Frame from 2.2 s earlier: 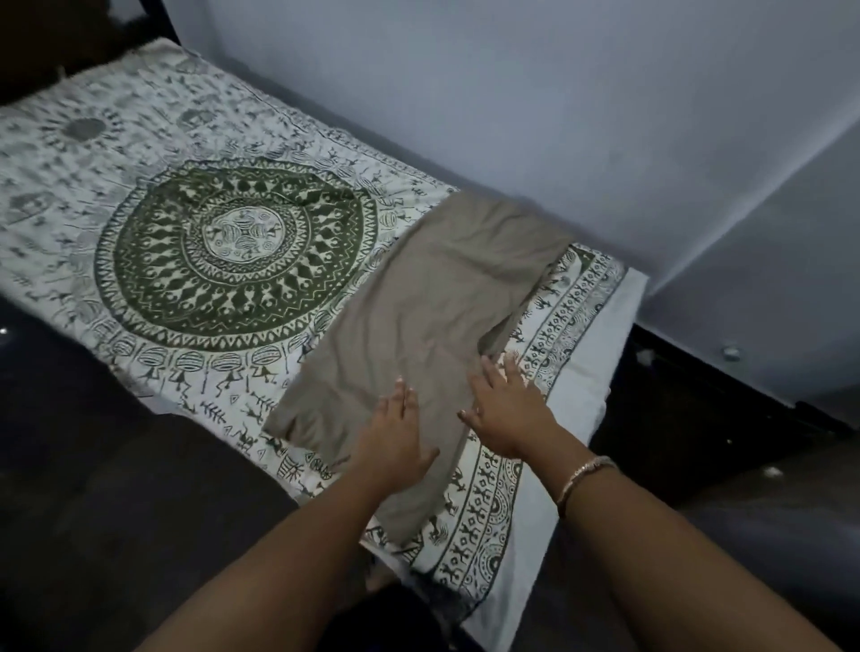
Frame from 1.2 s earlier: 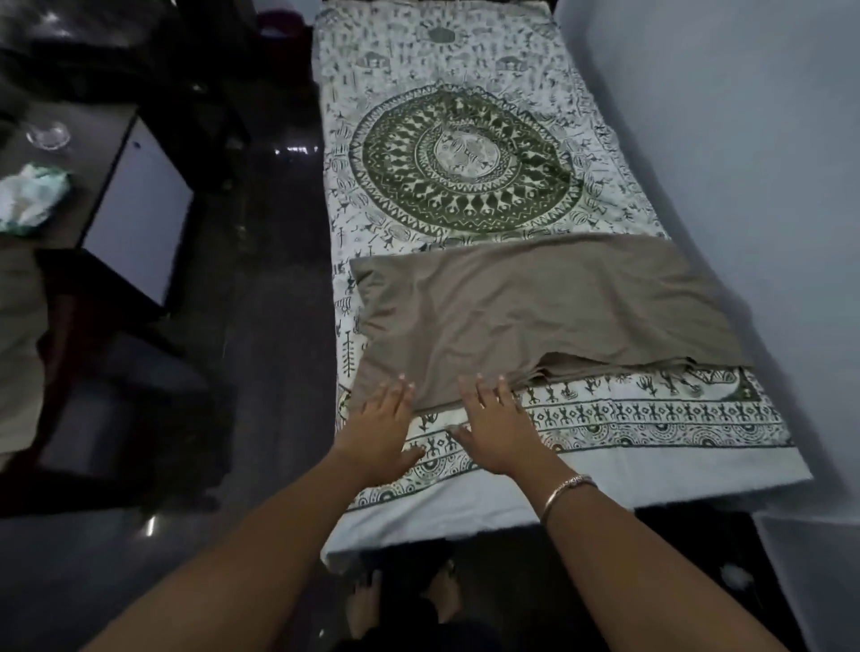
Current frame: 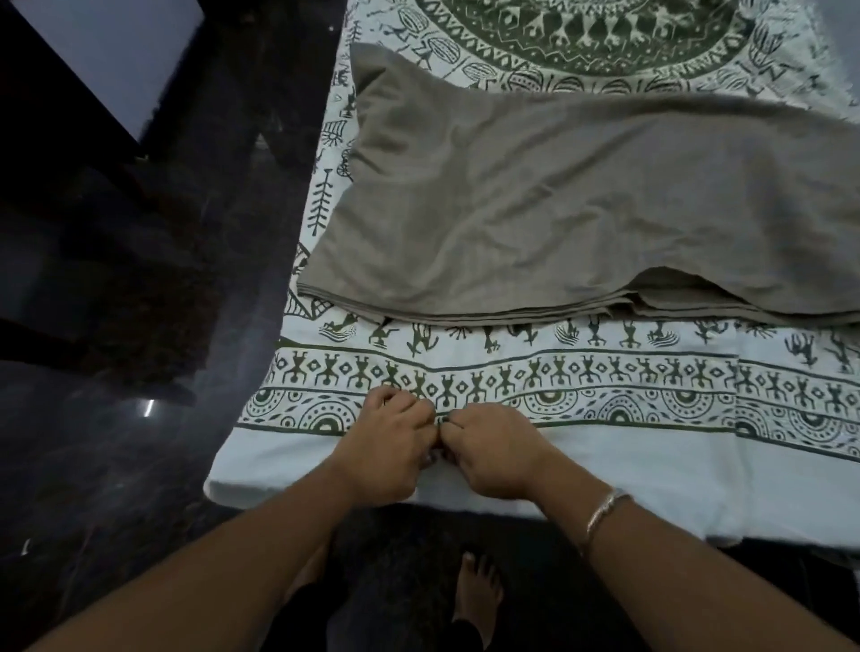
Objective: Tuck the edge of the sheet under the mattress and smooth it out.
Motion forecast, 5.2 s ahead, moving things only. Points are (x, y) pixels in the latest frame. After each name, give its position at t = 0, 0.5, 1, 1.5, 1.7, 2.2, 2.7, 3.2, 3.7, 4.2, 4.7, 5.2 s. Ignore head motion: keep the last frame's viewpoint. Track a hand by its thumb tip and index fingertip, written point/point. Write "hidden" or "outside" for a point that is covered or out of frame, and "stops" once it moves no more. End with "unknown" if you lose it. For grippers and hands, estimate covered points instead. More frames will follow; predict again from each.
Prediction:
white and green patterned bedsheet: (537, 383) (541, 413) (551, 411) (574, 416) (604, 398) (699, 417) (739, 418) (824, 419) outside outside stops
left hand: (418, 467)/(416, 453) (391, 448)/(380, 418) (428, 430)/(431, 394) (559, 444)/(546, 399) (632, 499)/(627, 453) (717, 484)/(695, 472) (792, 492)/(769, 476) outside/(857, 477) outside outside outside (846, 276)/(840, 188)
right hand: (452, 452)/(454, 443) (419, 439)/(428, 404) (446, 397)/(449, 375) (588, 430)/(584, 392) (665, 440)/(696, 407) (740, 473)/(739, 474) (826, 455)/(838, 434) outside outside outside outside outside

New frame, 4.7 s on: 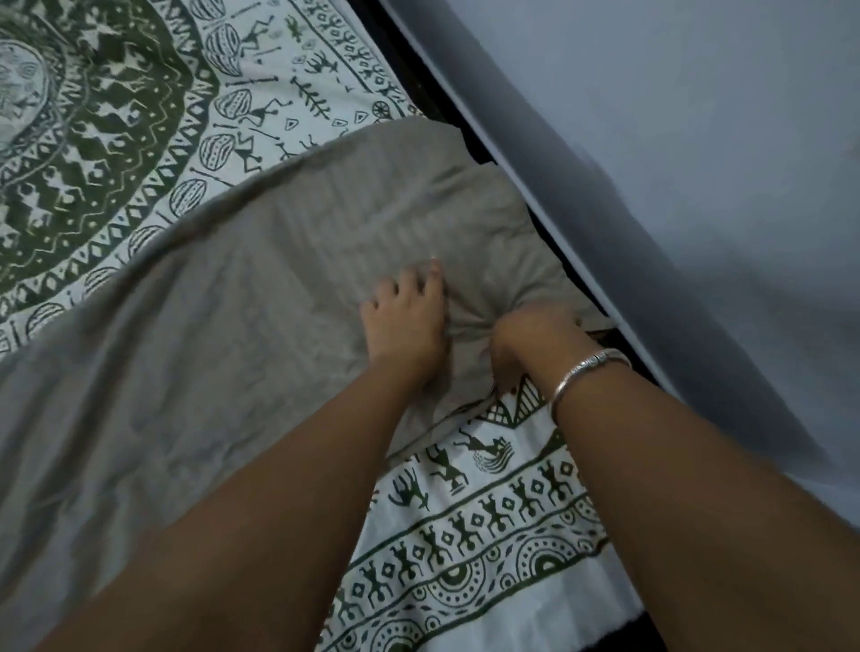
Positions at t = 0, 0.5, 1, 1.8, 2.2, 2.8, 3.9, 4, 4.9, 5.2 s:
white and green patterned bedsheet: (148, 134) (148, 134) (148, 134) (148, 134) (148, 134) (66, 23) (13, 31) (19, 31) outside outside
left hand: (447, 326)/(428, 253) (436, 305)/(370, 216) (429, 277)/(366, 232) (318, 260)/(235, 236) (258, 162)/(226, 146) (255, 147)/(180, 97) (282, 156)/(176, 109) (277, 150)/(173, 107) outside outside
right hand: (505, 381)/(516, 347) (465, 351)/(499, 339) (495, 285)/(474, 276) (335, 268)/(275, 205) (284, 163)/(260, 156) (249, 134)/(196, 96) (284, 161)/(206, 119) (276, 149)/(203, 116) outside outside

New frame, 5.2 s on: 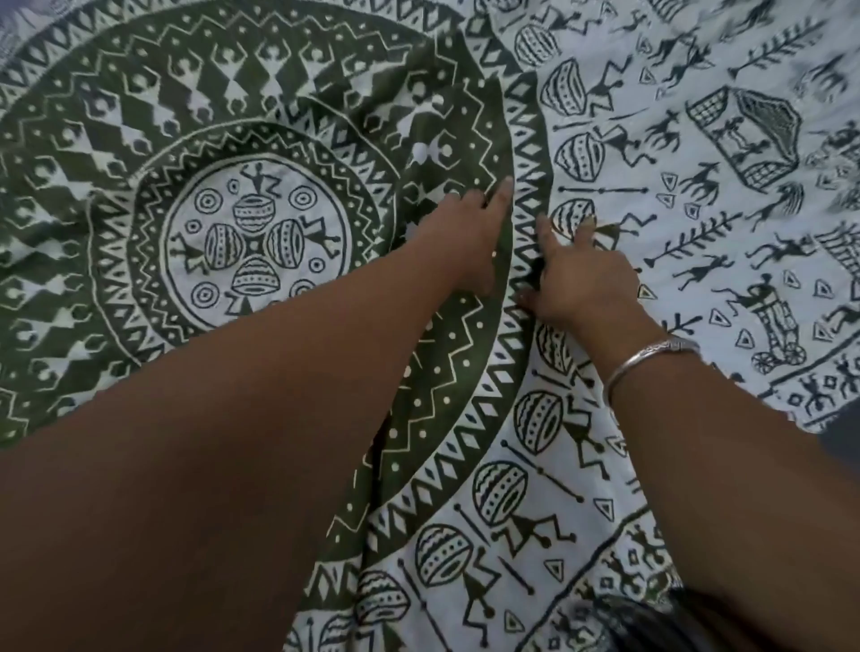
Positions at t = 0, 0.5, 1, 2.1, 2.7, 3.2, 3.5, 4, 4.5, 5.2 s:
white and green patterned bedsheet: (430, 323) (444, 172) (623, 49) (793, 27) (796, 30) (744, 51) (759, 59) (799, 72) (781, 97) (724, 98)
left hand: (490, 289)/(507, 173) (510, 235)/(521, 155) (793, 34)/outside outside outside outside outside outside outside outside
right hand: (512, 287)/(541, 209) (511, 291)/(531, 218) (769, 95)/(780, 44) outside outside outside outside outside outside outside

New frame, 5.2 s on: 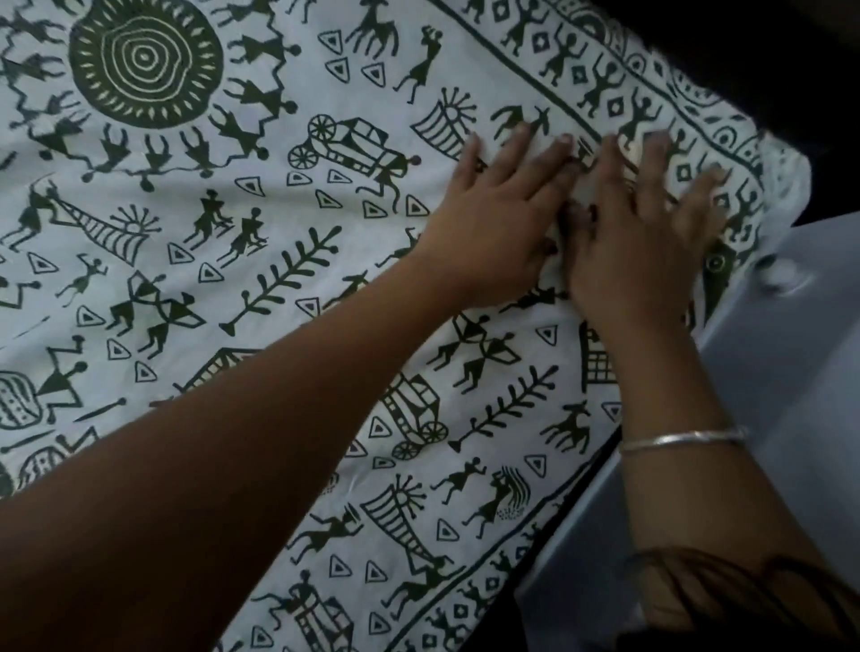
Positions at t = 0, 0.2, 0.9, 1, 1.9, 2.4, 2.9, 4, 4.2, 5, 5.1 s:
white and green patterned bedsheet: (322, 269) (307, 274) (301, 321) (273, 328) (219, 419) (268, 439) (290, 449) (365, 317) (382, 291) (394, 312) (366, 297)
left hand: (544, 231)/(574, 149) (479, 178)/(487, 87) (292, 228)/(236, 152) (291, 254)/(247, 184) (405, 477)/(393, 439) (506, 538)/(479, 517) (555, 552)/(546, 510) (620, 258)/(634, 192) (688, 241)/(698, 182) (430, 126)/(403, 42) (336, 128)/(297, 53)
right hand: (572, 200)/(612, 135) (536, 188)/(599, 112) (305, 208)/(314, 134) (292, 281)/(286, 213) (428, 431)/(458, 399) (548, 455)/(570, 459) (599, 447)/(611, 454) (628, 252)/(655, 203) (686, 241)/(722, 191) (488, 160)/(491, 117) (402, 154)/(401, 91)

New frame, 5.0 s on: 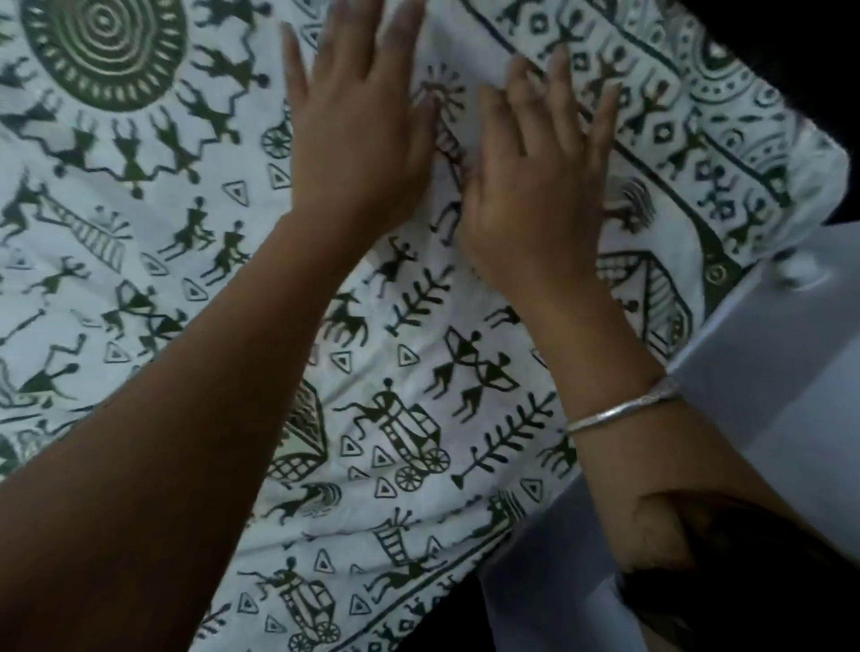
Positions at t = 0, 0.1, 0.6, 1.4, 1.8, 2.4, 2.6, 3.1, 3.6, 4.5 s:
white and green patterned bedsheet: (376, 296) (348, 278) (142, 260) (20, 311) (97, 387) (52, 538) (62, 588) (102, 628) outside outside
left hand: (423, 93)/outside (319, 88)/outside (21, 123)/outside (19, 160)/outside (17, 362)/outside (127, 584)/(80, 600) (145, 651)/outside outside outside outside
right hand: (484, 138)/(494, 84) (389, 125)/(393, 48) (25, 118)/outside (80, 159)/(32, 82) (33, 361)/outside (138, 573)/(67, 517) (186, 649)/(112, 603) outside/(175, 647) outside outside

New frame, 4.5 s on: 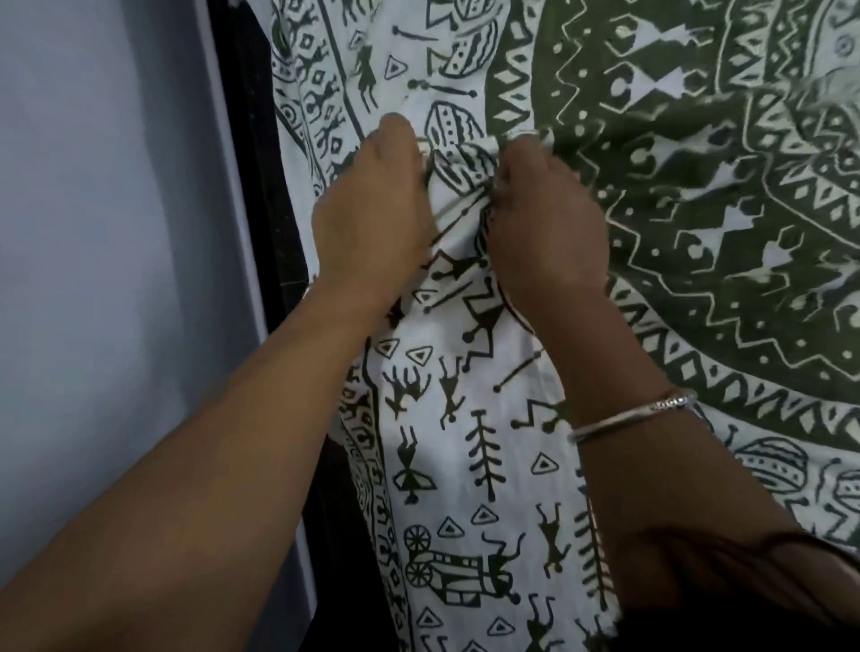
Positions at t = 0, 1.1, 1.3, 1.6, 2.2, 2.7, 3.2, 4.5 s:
white and green patterned bedsheet: (618, 282) (608, 191) (668, 237) (723, 323) (796, 412) (812, 319) outside (850, 38)
left hand: (406, 159)/(400, 150) (438, 160)/(442, 94) (594, 261)/(621, 216) (797, 427)/(852, 379) outside outside outside outside
right hand: (513, 177)/(503, 165) (524, 218)/(547, 179) (574, 289)/(594, 229) (843, 437)/outside outside (850, 363)/outside (813, 100)/outside outside

